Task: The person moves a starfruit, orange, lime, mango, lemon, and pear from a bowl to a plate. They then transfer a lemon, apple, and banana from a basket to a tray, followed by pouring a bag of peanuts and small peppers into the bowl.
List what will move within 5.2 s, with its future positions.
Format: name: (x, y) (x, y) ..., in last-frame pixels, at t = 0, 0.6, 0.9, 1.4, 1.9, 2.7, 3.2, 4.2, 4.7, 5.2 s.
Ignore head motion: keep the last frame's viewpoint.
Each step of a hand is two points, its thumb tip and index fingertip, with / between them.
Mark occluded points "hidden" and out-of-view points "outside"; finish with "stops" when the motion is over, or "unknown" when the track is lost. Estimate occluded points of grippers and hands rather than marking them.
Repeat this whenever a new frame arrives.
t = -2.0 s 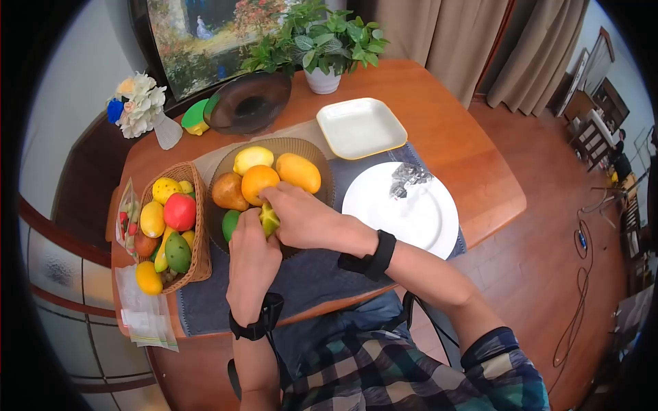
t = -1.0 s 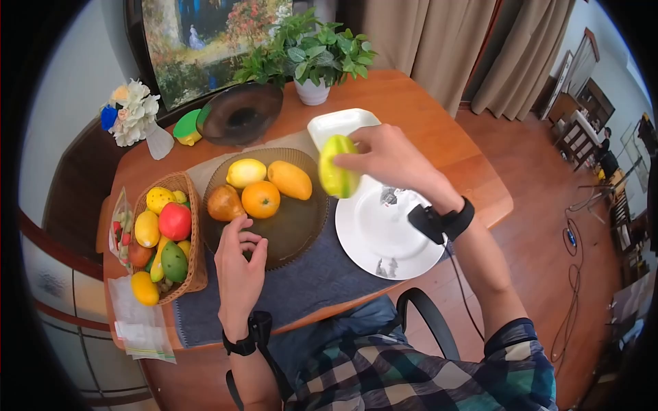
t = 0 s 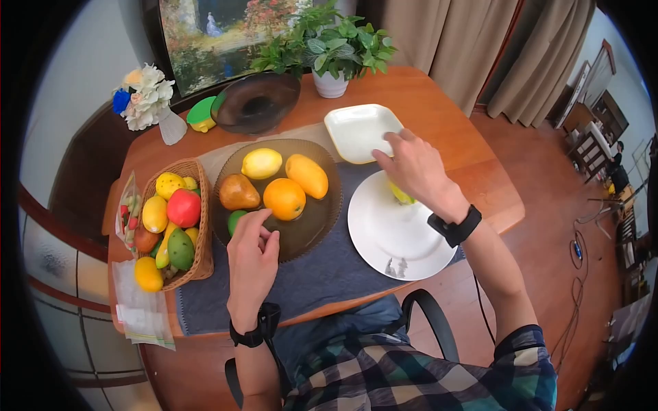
orange: (284, 198) (269, 225) (266, 227) (282, 221) (278, 218) (274, 206) (432, 178) (436, 195) stops
left hand: (274, 235)/(268, 211) (275, 236)/(269, 204) (287, 242)/(270, 208) (288, 239)/(276, 205) (287, 240)/(266, 199) (252, 230)/(243, 203) (256, 236)/(247, 213) (257, 236)/(251, 217) (245, 229)/(241, 212) (260, 234)/(249, 211)
right hand: (379, 159)/(394, 148) (296, 231)/(274, 192) (297, 236)/(277, 195) (291, 237)/(284, 199) (286, 237)/(277, 201) (277, 230)/(271, 180) (423, 202)/(431, 156) (431, 215)/(442, 174) (352, 219)/(344, 193) (293, 227)/(277, 207)

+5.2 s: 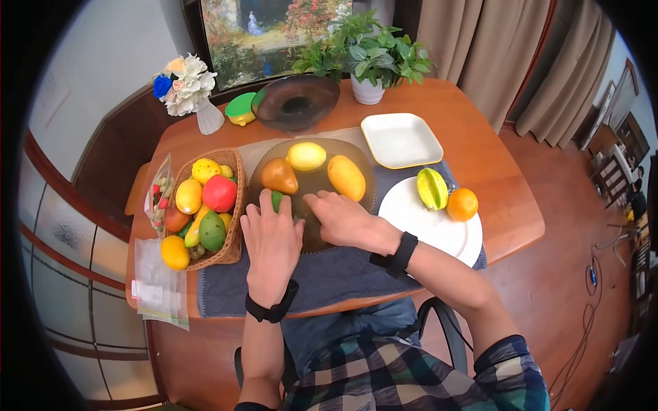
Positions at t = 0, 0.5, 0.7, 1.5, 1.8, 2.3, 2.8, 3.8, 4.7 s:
green lime: (278, 203) (312, 223) (311, 225) (308, 217) (310, 221) (304, 220) (301, 205) (466, 235) (466, 233)
left hand: (294, 224)/(286, 202) (309, 235)/(308, 208) (311, 236)/(311, 212) (304, 231)/(303, 205) (305, 232)/(305, 206) (300, 232)/(302, 203) (283, 222)/(277, 198) (280, 228)/(277, 207) (279, 229)/(277, 210)
right hand: (325, 222)/(311, 202) (319, 228)/(312, 203) (316, 231)/(309, 205) (322, 225)/(312, 208) (320, 230)/(310, 210) (310, 233)/(306, 211) (308, 217)/(311, 192) (478, 247)/(468, 224) (483, 237)/(480, 211)

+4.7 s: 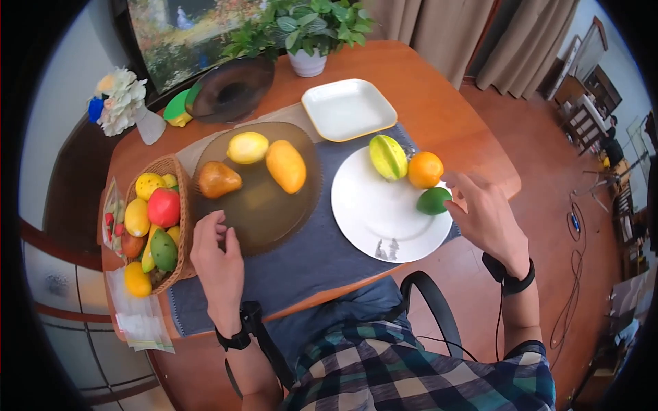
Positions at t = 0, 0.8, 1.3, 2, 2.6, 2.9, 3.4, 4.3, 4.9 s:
yellow-orange mango: (286, 166) (271, 184) (251, 215) (254, 216) (246, 212) (246, 213) (246, 214) (242, 169) (354, 167)
left hand: (226, 233)/(220, 214) (232, 233)/(227, 214) (251, 234)/(248, 204) (249, 236)/(242, 202) (245, 233)/(238, 196) (235, 229)/(234, 200) (236, 223)/(237, 199) (222, 230)/(219, 207) (227, 232)/(225, 213)
right hand: (453, 207)/(446, 178) (284, 197)/(279, 175) (270, 228)/(260, 200) (270, 226)/(258, 199) (266, 234)/(272, 204) (254, 234)/(256, 196) (255, 225)/(259, 198) (245, 190)/(254, 152) (355, 182)/(363, 153)

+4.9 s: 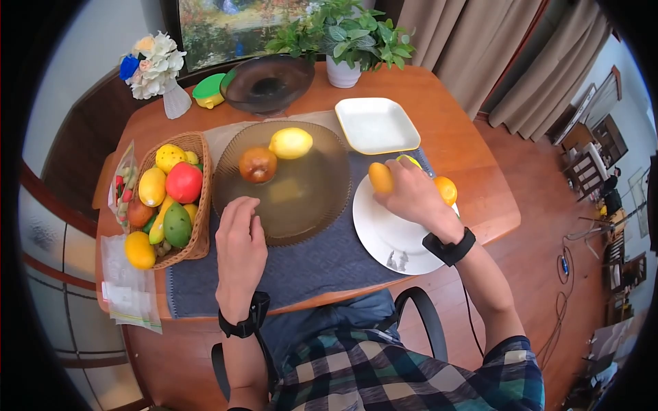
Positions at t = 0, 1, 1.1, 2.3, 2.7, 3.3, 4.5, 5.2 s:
brown pear: (258, 164) (258, 164) (249, 178) (284, 206) (284, 207) (280, 206) (423, 212) (416, 219)
left hand: (250, 218)/(253, 200) (251, 218)/(254, 204) (251, 218)/(254, 205) (284, 225)/(278, 190) (279, 224)/(274, 186) (273, 223)/(268, 188) (256, 218)/(255, 197) (257, 218)/(256, 197)
right hand: (379, 194)/(389, 169) (299, 190)/(280, 156) (284, 195)/(257, 162) (290, 223)/(284, 186) (290, 220)/(284, 187) (286, 224)/(273, 190) (421, 231)/(429, 196) (422, 237)/(418, 202)

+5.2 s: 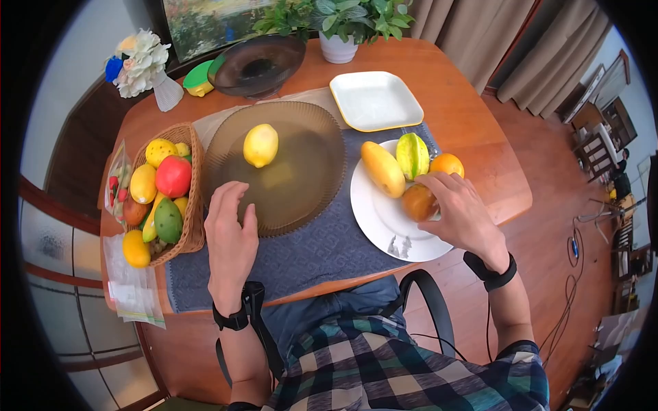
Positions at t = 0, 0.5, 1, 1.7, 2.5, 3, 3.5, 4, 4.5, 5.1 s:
pale yellow lemon: (260, 145) (260, 145) (267, 179) (274, 194) (268, 187) (274, 192) (275, 182) (274, 190) (270, 169) (304, 152)
left hand: (246, 207)/(243, 186) (245, 207)/(241, 186) (247, 208)/(243, 186) (263, 212)/(266, 180) (277, 209)/(268, 166) (267, 209)/(270, 177) (280, 198)/(269, 162) (268, 208)/(268, 171) (259, 196)/(249, 152) (255, 194)/(246, 159)
right hand: (425, 221)/(420, 183) (323, 172)/(296, 135) (279, 185)/(255, 166) (290, 208)/(281, 179) (277, 209)/(270, 174) (286, 203)/(281, 183) (287, 193)/(282, 171) (284, 203)/(278, 174) (273, 194)/(268, 157) (303, 177)/(306, 134)

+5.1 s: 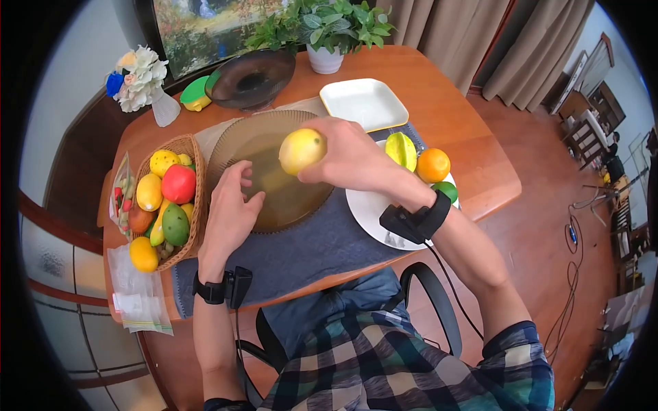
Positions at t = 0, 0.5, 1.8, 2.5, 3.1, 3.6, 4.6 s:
pale yellow lemon: (302, 152) (366, 189) hidden (372, 197) stops
green speckled fruit: (176, 225) (176, 225) (176, 225) (179, 221) (254, 183) (272, 196) (274, 196)
left hand: (258, 196)/(248, 164) (257, 194)/(249, 164) (249, 188)/(244, 165) (183, 240)/(173, 207) (260, 197)/(251, 166) (266, 206)/(268, 178) (257, 199)/(259, 171)
right hand: (303, 174)/(303, 137) (377, 206)/(358, 170) (293, 188)/(286, 171) (274, 174)/(266, 170) (289, 183)/(278, 173) (285, 205)/(274, 175) (281, 207)/(268, 182)

